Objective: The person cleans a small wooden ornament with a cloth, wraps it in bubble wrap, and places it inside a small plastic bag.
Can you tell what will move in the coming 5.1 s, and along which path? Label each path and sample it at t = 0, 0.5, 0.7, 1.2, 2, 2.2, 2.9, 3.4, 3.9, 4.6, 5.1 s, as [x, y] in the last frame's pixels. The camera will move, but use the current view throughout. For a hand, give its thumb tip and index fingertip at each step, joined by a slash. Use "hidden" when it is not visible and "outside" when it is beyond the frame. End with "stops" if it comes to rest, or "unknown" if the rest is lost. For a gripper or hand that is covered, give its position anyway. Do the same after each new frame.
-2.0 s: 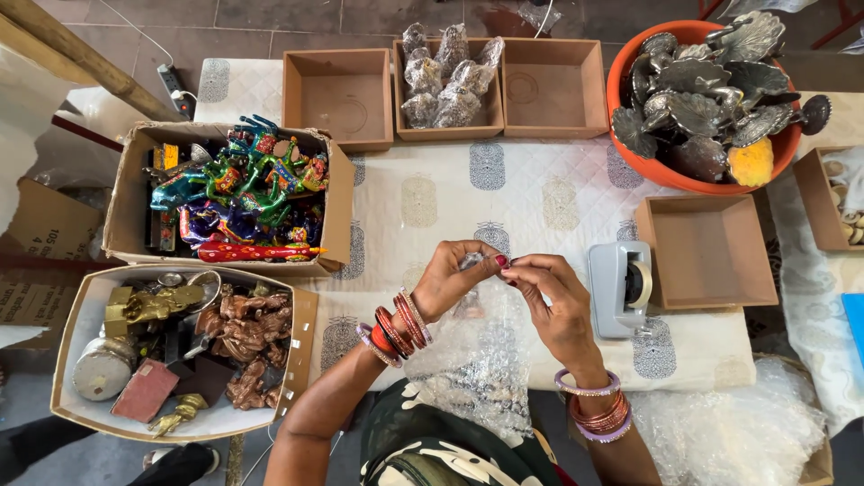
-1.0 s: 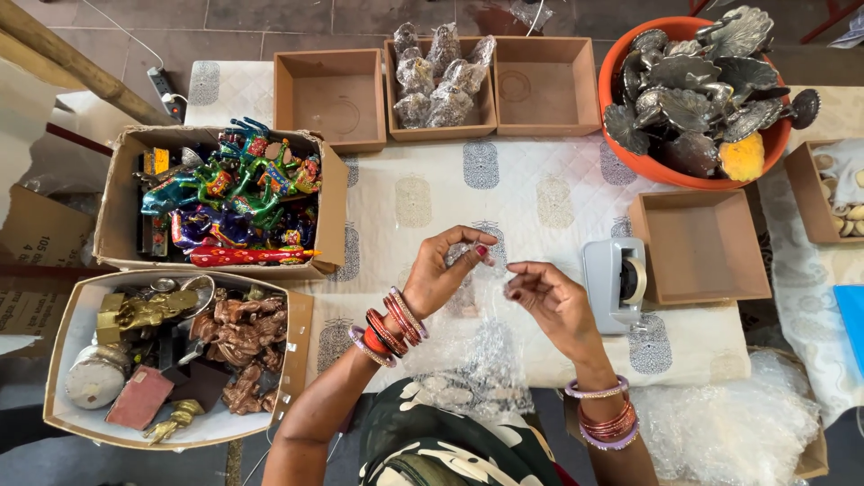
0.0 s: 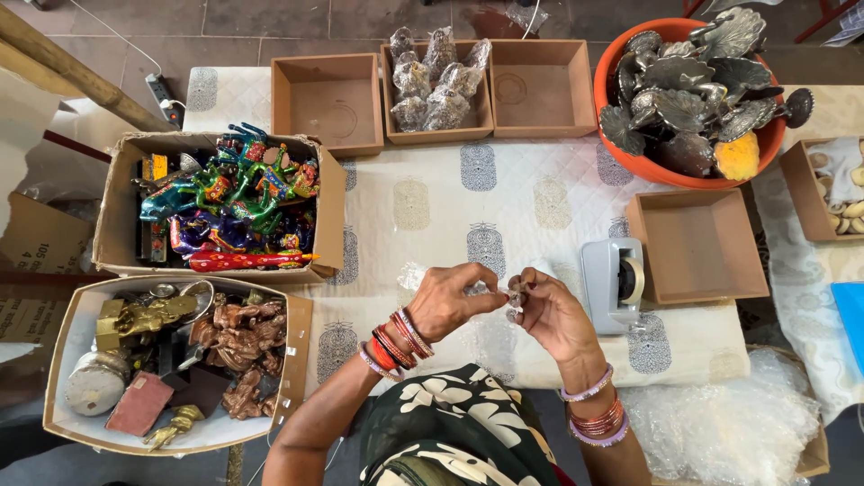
clear bubble wrap sheet: [452, 304] [464, 311] [432, 309] [440, 324] [433, 319] [436, 320] [440, 318] [452, 322] [449, 318] [439, 299] [455, 278]
left hand: [486, 299]/[503, 298] [453, 288]/[462, 284] [435, 278]/[429, 267] [453, 295]/[448, 284] [448, 294]/[444, 285] [452, 294]/[448, 286] [453, 296]/[450, 288] [458, 299]/[454, 292] [454, 299]/[451, 286] [438, 290]/[441, 255] [447, 220]/[462, 198]
right hand: [534, 288]/[530, 286] [606, 304]/[604, 302] [668, 363]/[671, 363] [609, 376]/[613, 367] [597, 370]/[601, 360] [592, 375]/[592, 376] [616, 365]/[647, 350] [567, 455]/[563, 419] [593, 478]/[618, 483] [597, 471]/[609, 473] [462, 295]/[468, 291]

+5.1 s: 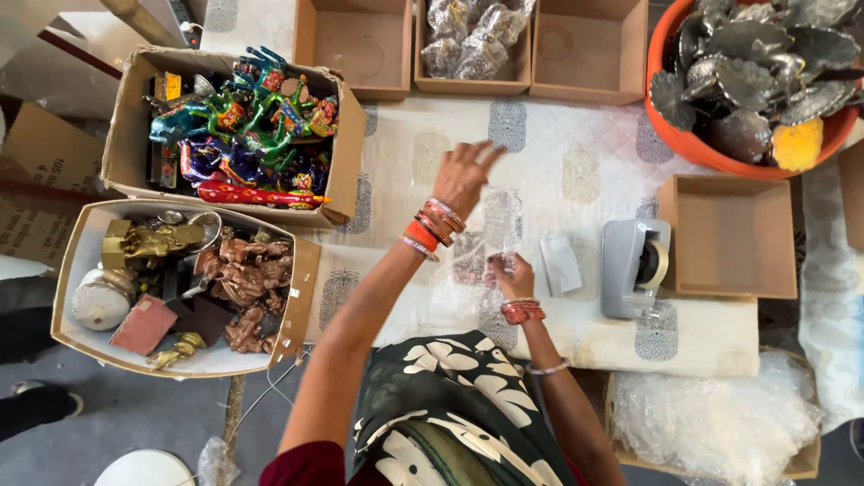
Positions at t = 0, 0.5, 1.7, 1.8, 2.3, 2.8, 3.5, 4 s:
clear bubble wrap sheet: [483, 243] [471, 234] [475, 246] [475, 245] [471, 246] [473, 244] [512, 278] [485, 275]
small dark wooden ornament: [468, 259] [468, 259] [468, 259] [468, 259] [465, 257] [464, 251] [519, 273] [481, 277]
left hand: [486, 182]/[506, 160] [451, 279]/[430, 246] [461, 296]/[461, 295] [466, 298]/[467, 297] [455, 277]/[464, 285] [462, 276]/[463, 274] [488, 282]/[504, 268] [467, 296]/[468, 288]
right hand: [486, 261]/[491, 257] [480, 248]/[494, 245] [488, 275]/[499, 270] [488, 272]/[499, 269] [474, 285]/[487, 280] [482, 279]/[484, 278] [544, 266]/[506, 256] [499, 283]/[516, 238]

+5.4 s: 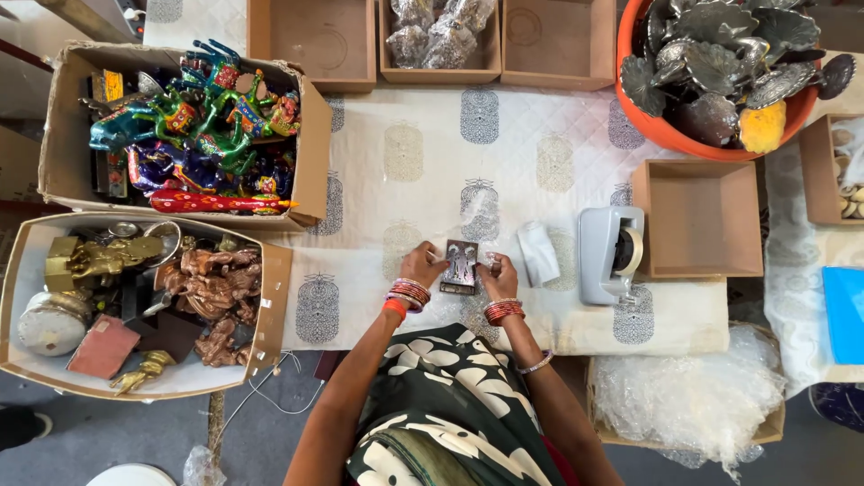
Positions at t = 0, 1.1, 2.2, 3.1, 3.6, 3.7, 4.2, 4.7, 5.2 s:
left hand: [446, 262]/[433, 253] [440, 265]/[429, 254] [456, 259]/[465, 247] [456, 280]/[462, 267] [458, 287]/[462, 268] [460, 278]/[466, 266] [444, 291]/[448, 285] [442, 296]/[453, 282] [437, 287]/[451, 280]
right hand: [478, 265]/[489, 257] [464, 260]/[464, 244] [480, 275]/[481, 258] [464, 296]/[452, 287] [465, 278]/[470, 269] [465, 277]/[474, 267] [473, 292]/[466, 276] stops

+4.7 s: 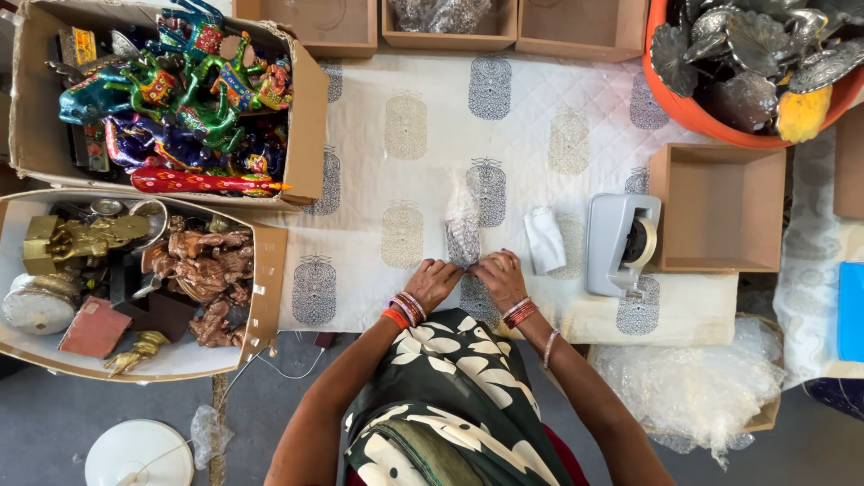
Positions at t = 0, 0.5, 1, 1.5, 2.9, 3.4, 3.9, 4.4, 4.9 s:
clear bubble wrap sheet: [463, 229] [465, 228] [465, 212] [462, 196] [468, 184] [468, 214] [471, 233] stops
small dark wooden ornament: [463, 244] [464, 244] [459, 233] [460, 218] [466, 202] [467, 218] [471, 235] stops
left hand: [449, 283]/[461, 269] [443, 274]/[459, 267] [458, 270]/[457, 268] [462, 264]/[461, 259] [462, 264]/[462, 250] [462, 257]/[467, 245] [467, 267]/[457, 240] [448, 270]/[460, 259] [460, 268]/[456, 263]
right hand: [481, 273]/[472, 268] [479, 273]/[471, 267] [466, 210]/[484, 182] [469, 162]/[456, 139] [455, 189]/[472, 148] [468, 203]/[465, 195] [477, 252]/[466, 239] [474, 282]/[471, 272] [476, 255]/[466, 250]

